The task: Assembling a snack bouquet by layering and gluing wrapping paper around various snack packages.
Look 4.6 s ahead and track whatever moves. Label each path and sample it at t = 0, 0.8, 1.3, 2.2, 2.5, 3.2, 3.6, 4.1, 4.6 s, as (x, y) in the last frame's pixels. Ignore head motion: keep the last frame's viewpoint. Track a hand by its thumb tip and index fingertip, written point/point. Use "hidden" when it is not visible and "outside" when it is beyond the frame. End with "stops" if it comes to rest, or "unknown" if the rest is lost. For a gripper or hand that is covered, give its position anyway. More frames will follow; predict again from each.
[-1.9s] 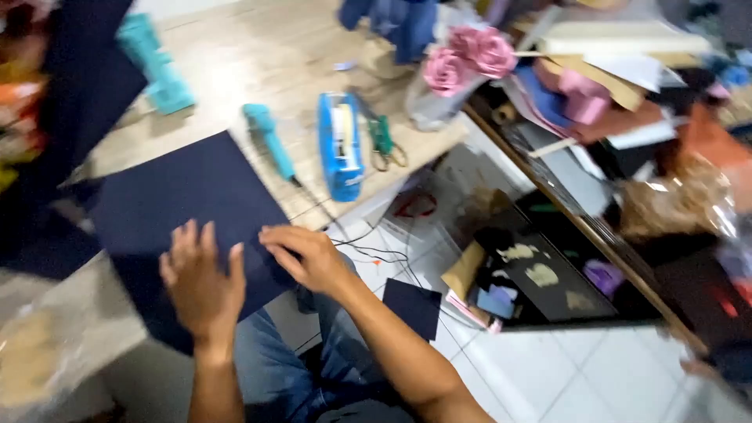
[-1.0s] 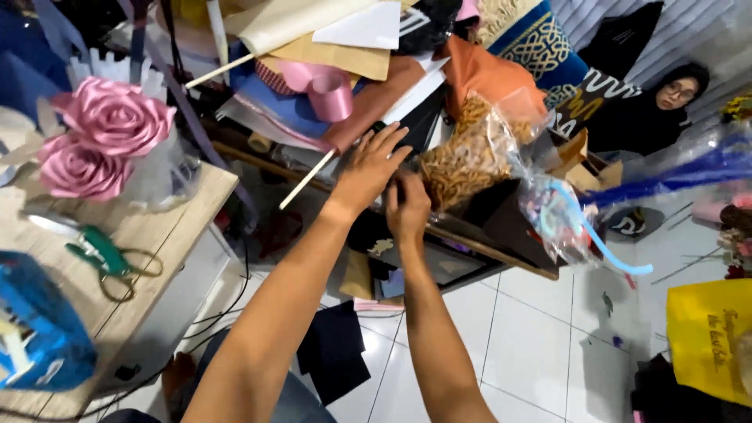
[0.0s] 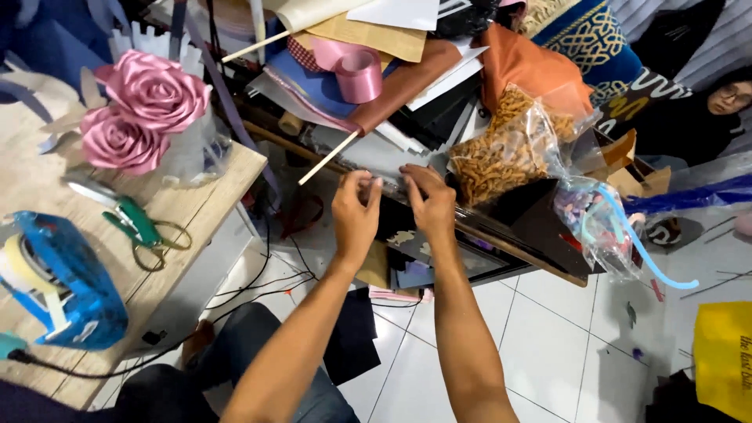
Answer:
grey wrapping paper sheet: (382, 159) (366, 162) (308, 237) outside outside outside outside outside outside
small green stapler: (132, 221) (132, 221) (132, 221) (132, 221) (132, 221) (132, 221) (132, 221) (132, 221) (127, 199)
left hand: (377, 180)/(370, 178) (383, 182)/(379, 196) (282, 305)/(289, 291) outside outside outside outside outside outside
right hand: (406, 176)/(401, 173) (402, 164)/(398, 146) (387, 192)/(392, 174) outside outside outside outside outside/(38, 418) (125, 214)/(123, 187)

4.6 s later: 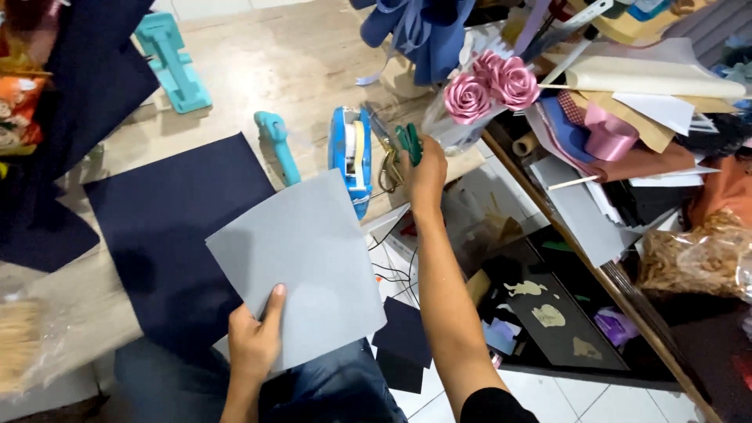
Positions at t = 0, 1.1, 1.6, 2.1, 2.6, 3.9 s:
grey wrapping paper sheet: (300, 268) (166, 215) (144, 353) (138, 362) (270, 350) (297, 323)
gold-handled scissors: (388, 155) (384, 354) (368, 406) (353, 391) (383, 374) (387, 175)
small green stapler: (409, 142) (417, 157) stops
left hand: (279, 289)/(275, 279) (172, 275)/(173, 258) (159, 419)/(133, 387) (147, 422)/(128, 393) (233, 404)/(215, 375) (292, 341)/(275, 362)
right hand: (407, 151)/(418, 134) (426, 388)/(390, 403) outside (405, 421)/outside (427, 393)/outside (344, 293)/(345, 277)

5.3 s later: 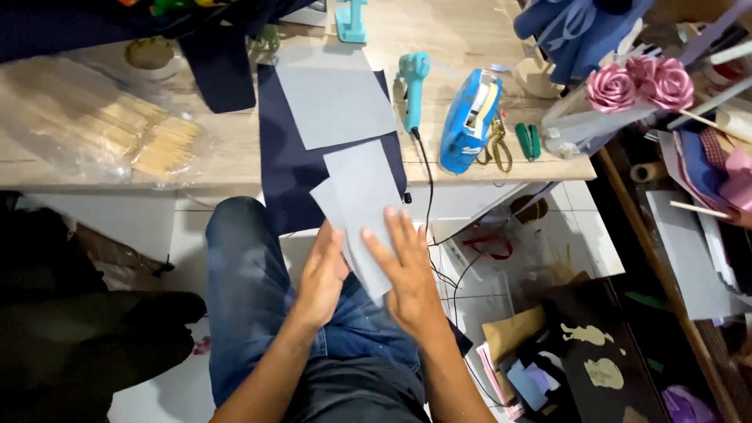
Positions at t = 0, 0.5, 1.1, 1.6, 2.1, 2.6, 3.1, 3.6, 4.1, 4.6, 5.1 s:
grey wrapping paper sheet: (364, 211) (377, 250) (394, 236) (382, 221) (388, 218) (301, 143) (281, 156) (318, 186) (398, 244) (372, 191) (309, 132)
gold-handled scissors: (496, 141) (496, 141) (496, 141) (496, 141) (499, 177) (439, 285) (387, 278) (391, 288) (456, 250) (502, 154) (492, 141)
left hand: (336, 228)/(346, 200) (350, 243)/(369, 243) (357, 249)/(376, 245) (358, 218)/(355, 248) (364, 224)/(356, 251) (283, 173)/(301, 190) (261, 188)/(277, 217) (291, 208)/(298, 233) (356, 239)/(359, 266) (344, 196)/(346, 220) (299, 130)/(270, 115)
right hand: (387, 266)/(364, 233) (403, 251)/(405, 235) (420, 244)/(424, 246) (486, 168)/(491, 173) (486, 209)/(506, 218) (465, 337)/(426, 336) (443, 308)/(399, 339) (411, 294)/(402, 343) (486, 277)/(444, 298) (496, 170)/(504, 172) (409, 205)/(406, 207)

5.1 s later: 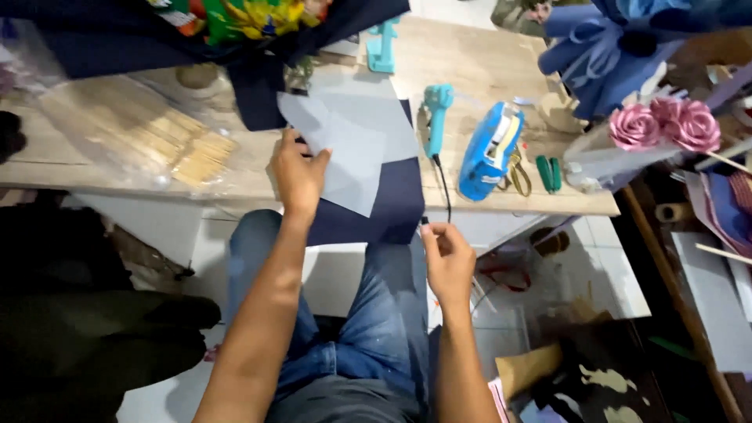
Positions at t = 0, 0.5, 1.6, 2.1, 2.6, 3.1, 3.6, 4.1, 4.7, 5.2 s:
grey wrapping paper sheet: (335, 153) (303, 157) (372, 248) (374, 259) (345, 267) (339, 257) (345, 246) (335, 253) (341, 252) (335, 259)
small grey wrapping paper piece: (356, 176) (325, 141) stops
left hand: (326, 151)/(300, 136) (307, 157)/(307, 162) (357, 261)/(340, 240) (361, 275)/(367, 246) (352, 285)/(337, 286) (338, 272)/(326, 264) (346, 258)/(329, 282) (353, 266)/(340, 264) (348, 264)/(347, 260) (339, 272)/(337, 268)
right hand: (426, 229)/(423, 231) (411, 230)/(408, 231) (380, 255)/(393, 251) (364, 278)/(367, 272) (354, 284)/(359, 275) (356, 273)/(373, 261) (376, 262)/(417, 254) (350, 275)/(365, 237) (354, 272)/(356, 255) (350, 282)/(366, 271)

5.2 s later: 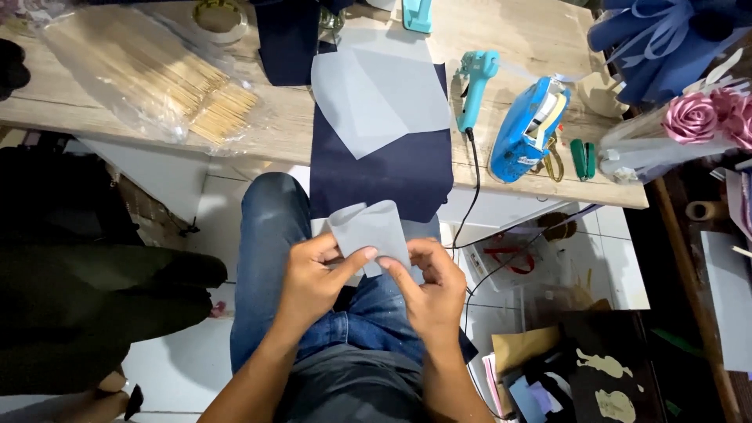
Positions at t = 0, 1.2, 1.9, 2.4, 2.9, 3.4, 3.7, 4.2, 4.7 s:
grey wrapping paper sheet: (369, 235) (246, 20) (257, 46) (240, 45) (236, 39) (238, 32) (245, 43) (268, 87) (337, 181)
snack bouquet in navy wrap: (284, 14) (284, 14) outside outside outside outside outside outside outside
left hand: (375, 250)/(371, 245) (261, 33)/(248, 22) (237, 19)/(238, 5) (247, 12)/outside (249, 29)/(230, 1) (236, 26)/outside (258, 43)/(230, 10) (276, 134)/(248, 142) (347, 205)/(319, 173)
right hand: (382, 261)/(401, 250) (281, 39)/(279, 26) (297, 33)/(302, 23) (288, 24)/(303, 9) (288, 41)/(294, 26) (284, 24)/(291, 23) (291, 28)/(302, 32) (296, 112)/(310, 95) (387, 192)/(393, 168)

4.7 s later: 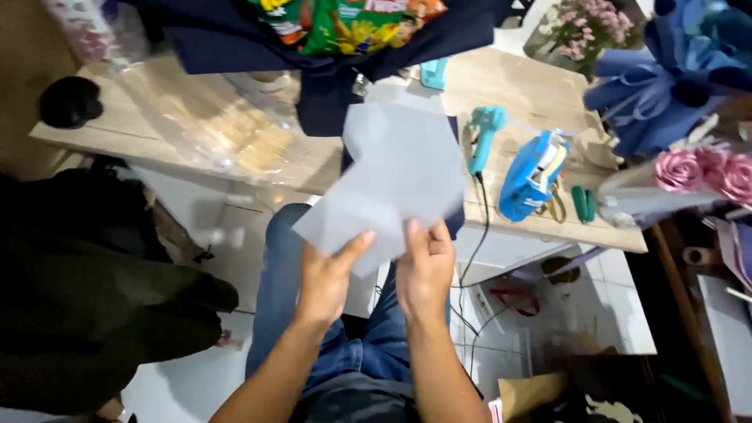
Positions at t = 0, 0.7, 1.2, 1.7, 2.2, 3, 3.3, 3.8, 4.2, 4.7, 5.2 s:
grey wrapping paper sheet: (370, 209) (389, 245) (377, 260) (343, 258) (316, 238) (291, 111) (301, 108) (310, 146) (321, 210) (324, 216) (304, 238)
snack bouquet in navy wrap: (335, 29) (335, 29) (335, 29) (335, 29) (335, 29) (331, 7) (334, 6) (340, 12) (325, 98) (315, 134) (300, 147)
left hand: (380, 230)/(355, 202) (395, 250)/(389, 239) (389, 261)/(372, 222) (354, 232)/(344, 240) (362, 224)/(342, 191) (299, 79)/(303, 72) (301, 68)/(305, 60) (309, 116)/(313, 105) (318, 214)/(322, 203) (320, 227)/(318, 226) (316, 232)/(308, 220)
right hand: (413, 220)/(418, 201) (420, 239)/(432, 221) (391, 260)/(386, 247) (362, 283)/(367, 287) (360, 221)/(355, 215) (338, 85)/(341, 79) (343, 84)/(349, 74) (355, 120)/(358, 113) (356, 212)/(361, 206) (348, 220)/(356, 218) (341, 217)/(340, 214)

